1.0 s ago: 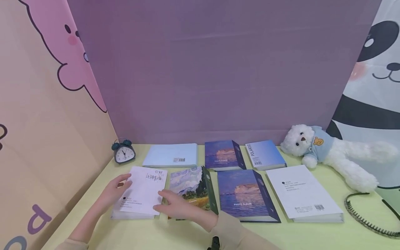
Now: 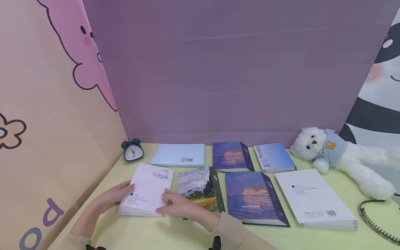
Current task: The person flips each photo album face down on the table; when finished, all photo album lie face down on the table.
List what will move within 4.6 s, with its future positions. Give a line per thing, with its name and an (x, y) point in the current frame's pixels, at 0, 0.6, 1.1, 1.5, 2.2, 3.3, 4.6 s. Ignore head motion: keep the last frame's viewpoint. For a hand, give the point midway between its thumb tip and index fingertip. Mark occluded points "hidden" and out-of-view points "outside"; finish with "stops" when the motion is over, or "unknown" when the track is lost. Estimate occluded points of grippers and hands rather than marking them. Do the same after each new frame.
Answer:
white photo album with black lettering: (148, 190) (146, 185) (144, 183) (147, 182) (154, 178) (170, 179) (148, 188)
left hand: (145, 182) (144, 173) (143, 171) (146, 166) (156, 165) (171, 175) (159, 183)
right hand: (168, 199) (166, 195) (155, 183) (158, 174) (170, 167) (184, 166) (171, 184)

